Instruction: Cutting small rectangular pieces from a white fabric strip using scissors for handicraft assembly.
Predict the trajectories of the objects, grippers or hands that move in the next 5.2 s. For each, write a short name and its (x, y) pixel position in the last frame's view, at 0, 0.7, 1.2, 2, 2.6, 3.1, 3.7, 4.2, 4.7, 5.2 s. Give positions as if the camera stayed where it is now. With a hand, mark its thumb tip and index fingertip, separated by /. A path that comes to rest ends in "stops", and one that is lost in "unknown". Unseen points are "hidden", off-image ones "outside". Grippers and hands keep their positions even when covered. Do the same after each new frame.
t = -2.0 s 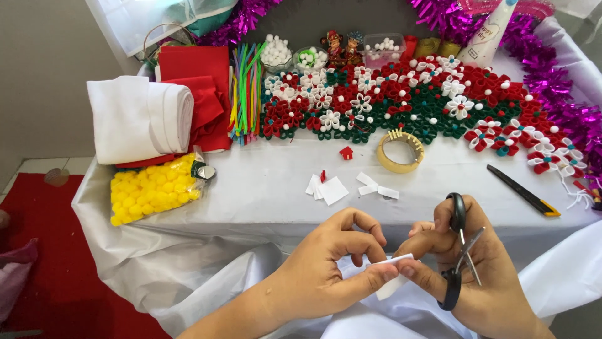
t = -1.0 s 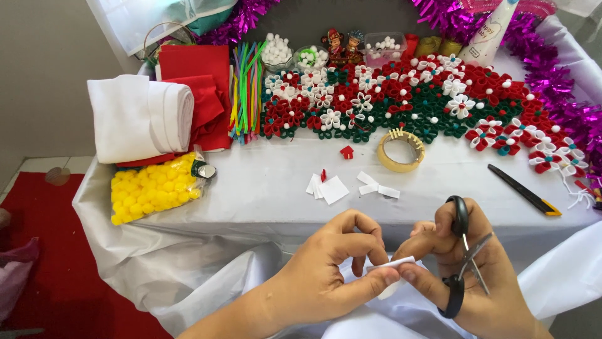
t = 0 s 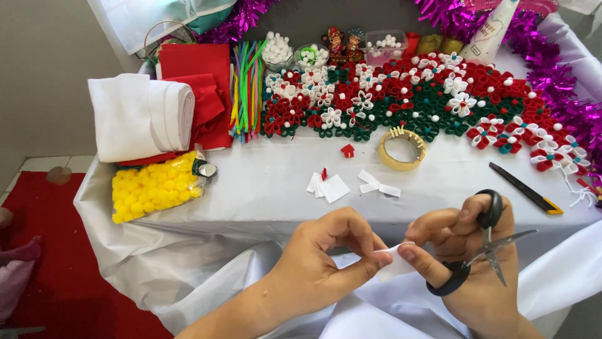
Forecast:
black-handled scissors: (482, 248) (488, 279) (490, 285) (472, 255) (478, 246) (464, 233) (468, 245) (473, 257) (420, 285) (422, 282)
small folded white fabric piece: (395, 259) (393, 257) (399, 259) (393, 269) (402, 259) (390, 238) (392, 235) (392, 233) (377, 214) (385, 226)
left hand: (389, 256)/(369, 254) (399, 281)/(397, 250) (395, 266)/(398, 259) (407, 272)/(385, 221) (389, 262)/(417, 269) (385, 234)/(401, 222) (388, 238)/(397, 218) (391, 240)/(398, 209) (373, 221)/(372, 187) (382, 234)/(384, 202)
right hand: (405, 253)/(465, 223) (406, 272)/(470, 247) (408, 272)/(473, 252) (404, 274)/(443, 234) (411, 267)/(449, 229) (409, 249)/(437, 220) (404, 265)/(445, 226) (416, 283)/(439, 239) (444, 324)/(369, 294) (447, 319)/(367, 301)

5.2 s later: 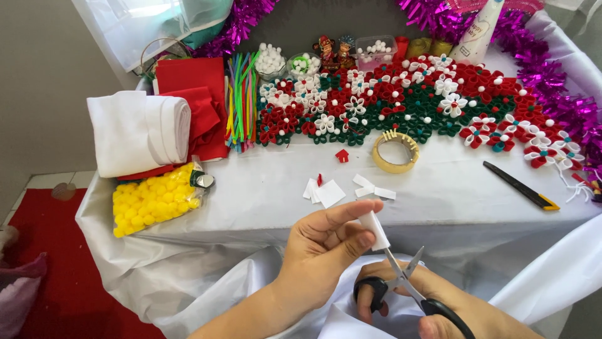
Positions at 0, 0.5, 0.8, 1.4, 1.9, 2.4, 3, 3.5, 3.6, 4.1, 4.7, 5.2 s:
black-handled scissors: (406, 286) (402, 287) (408, 296) (410, 300) (411, 305) (483, 278) (496, 281) (481, 274) (474, 275) (449, 233) (445, 194) (446, 200)
small folded white fabric piece: (374, 231) (380, 243) (382, 246) (390, 260) (391, 271) (398, 293) (415, 306) (410, 303) (409, 305) (390, 265) (377, 235) (380, 242)
left hand: (372, 239)/(372, 207) (376, 255)/(377, 227) (379, 257)/(381, 232) (386, 266)/(390, 252) (389, 275)/(396, 268) (396, 308)/(402, 307) (409, 322)/(426, 320) (406, 315)/(423, 310) (405, 316)/(422, 312) (387, 269)/(414, 261) (374, 240)/(404, 223) (376, 247)/(407, 229)
right hand: (425, 322)/(357, 306) (419, 320)/(388, 331) (435, 332)/(400, 337) (435, 330)/(408, 335) (386, 333)/(418, 334) (471, 301)/(492, 257) (532, 277)/(506, 234) (508, 260)/(478, 232) (502, 270)/(470, 236) (486, 257)/(451, 218) (458, 223)/(467, 180) (457, 239)/(473, 188)

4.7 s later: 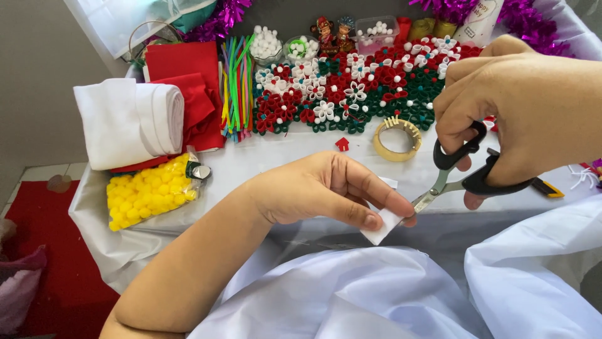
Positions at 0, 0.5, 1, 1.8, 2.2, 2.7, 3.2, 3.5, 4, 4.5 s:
black-handled scissors: (451, 181) (453, 187) (521, 154) (459, 211) (436, 209) (454, 223) (410, 247) (378, 264) (383, 264) (393, 269)
small folded white fabric piece: (382, 225) (384, 232) (360, 203) (357, 188) (372, 219) (369, 201) (344, 190) (344, 186) (351, 193) (354, 202)
left hand: (378, 230)/(410, 212) (381, 238)/(414, 219) (356, 210)/(380, 185) (354, 199)/(361, 180) (354, 211)/(366, 192) (369, 239)/(369, 216) (337, 201)/(334, 170) (337, 193)/(333, 162) (344, 202)/(340, 170) (352, 214)/(349, 189)
right hand: (464, 211)/(475, 166) (464, 228)/(482, 175) (524, 229)/(501, 156) (380, 227)/(428, 188) (376, 228)/(415, 191) (386, 217)/(442, 202) (390, 287)/(349, 213) (385, 306)/(340, 293) (387, 306)/(327, 247) (403, 307)/(368, 315)

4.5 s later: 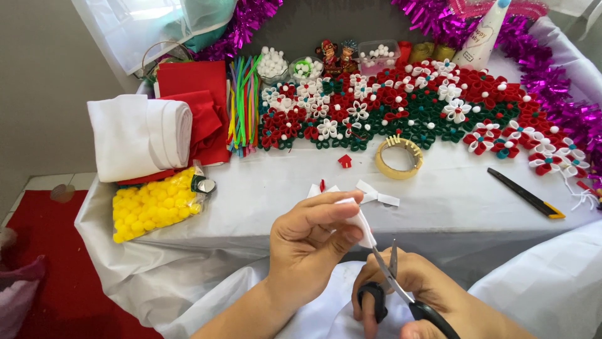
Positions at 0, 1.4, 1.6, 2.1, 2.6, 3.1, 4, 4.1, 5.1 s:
black-handled scissors: (397, 292) (399, 293) (397, 292) (402, 290) (407, 287) (408, 288) (442, 233) (440, 195) (423, 200)
small folded white fabric piece: (358, 223) (375, 246) (375, 246) (378, 246) (379, 240) (384, 245) (348, 205) (337, 193) (348, 183)
left hand: (356, 235)/(353, 211) (371, 260)/(367, 247) (370, 259)/(366, 244) (374, 259)/(370, 245) (375, 254)/(371, 236) (379, 258)/(375, 239) (345, 211)/(321, 189) (335, 194)/(319, 179) (325, 203)/(323, 199)
right hand: (407, 330)/(372, 337) (409, 335)/(400, 338) (405, 331)/(403, 338) (410, 336)/(397, 335) (409, 321)/(396, 333) (416, 321)/(402, 335) (430, 251)/(422, 263) (421, 196)/(419, 224) (400, 201)/(407, 219)

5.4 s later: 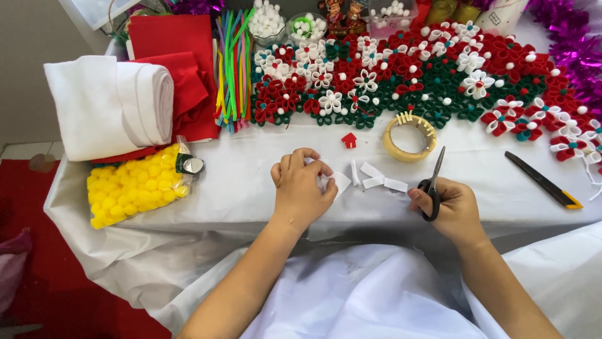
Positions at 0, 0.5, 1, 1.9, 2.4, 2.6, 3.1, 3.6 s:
black-handled scissors: (432, 186) (452, 193) (471, 267) (479, 266) (518, 271) (493, 243) (496, 260) (492, 252)
small white fabric square: (338, 184) (373, 197) (397, 254) (400, 264) (405, 260) (403, 262) (413, 259) (419, 263)
left hand: (330, 184)/(327, 179) (357, 196)/(356, 177) (391, 235)/(387, 223) (383, 247)/(398, 251) (373, 243)/(393, 251) (373, 247)/(396, 255) (399, 249)/(394, 241) (390, 253)/(406, 256)
right hand: (407, 187)/(414, 206) (398, 207)/(441, 175) (415, 254)/(467, 237) (418, 255)/(469, 237) (428, 271)/(486, 239) (415, 249)/(469, 220) (417, 257)/(479, 232) (423, 252)/(477, 231)

